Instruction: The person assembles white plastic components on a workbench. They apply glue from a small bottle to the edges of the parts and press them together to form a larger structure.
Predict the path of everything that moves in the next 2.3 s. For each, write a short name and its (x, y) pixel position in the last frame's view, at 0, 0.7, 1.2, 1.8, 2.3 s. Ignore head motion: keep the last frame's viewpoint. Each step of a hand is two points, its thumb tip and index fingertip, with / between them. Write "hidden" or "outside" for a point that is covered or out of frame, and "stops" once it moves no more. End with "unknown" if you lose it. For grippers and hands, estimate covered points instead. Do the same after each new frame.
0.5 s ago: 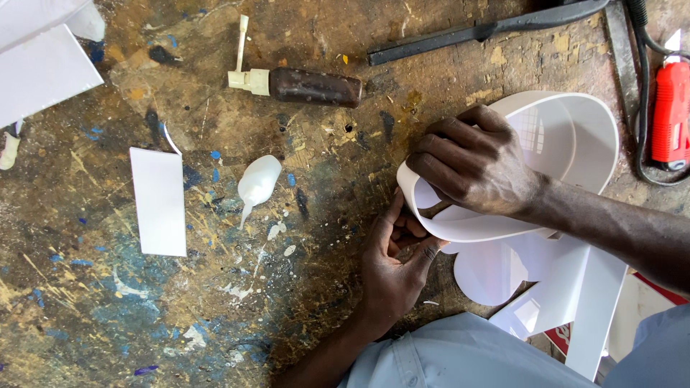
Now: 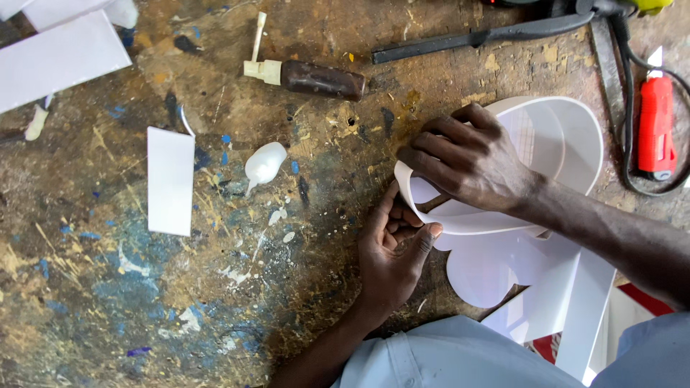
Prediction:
curved white plastic structure: (502, 167) (502, 165) (474, 183) (419, 200) (421, 197)
left hand: (436, 229)/(402, 181) (439, 221)/(397, 180) (408, 237)/(363, 190) (371, 249)/(334, 206) (370, 249)/(332, 206)
right hand: (409, 151)/(401, 149) (402, 149)/(416, 162) (366, 193)/(376, 176) (318, 200)/(316, 196) (335, 193)/(330, 197)

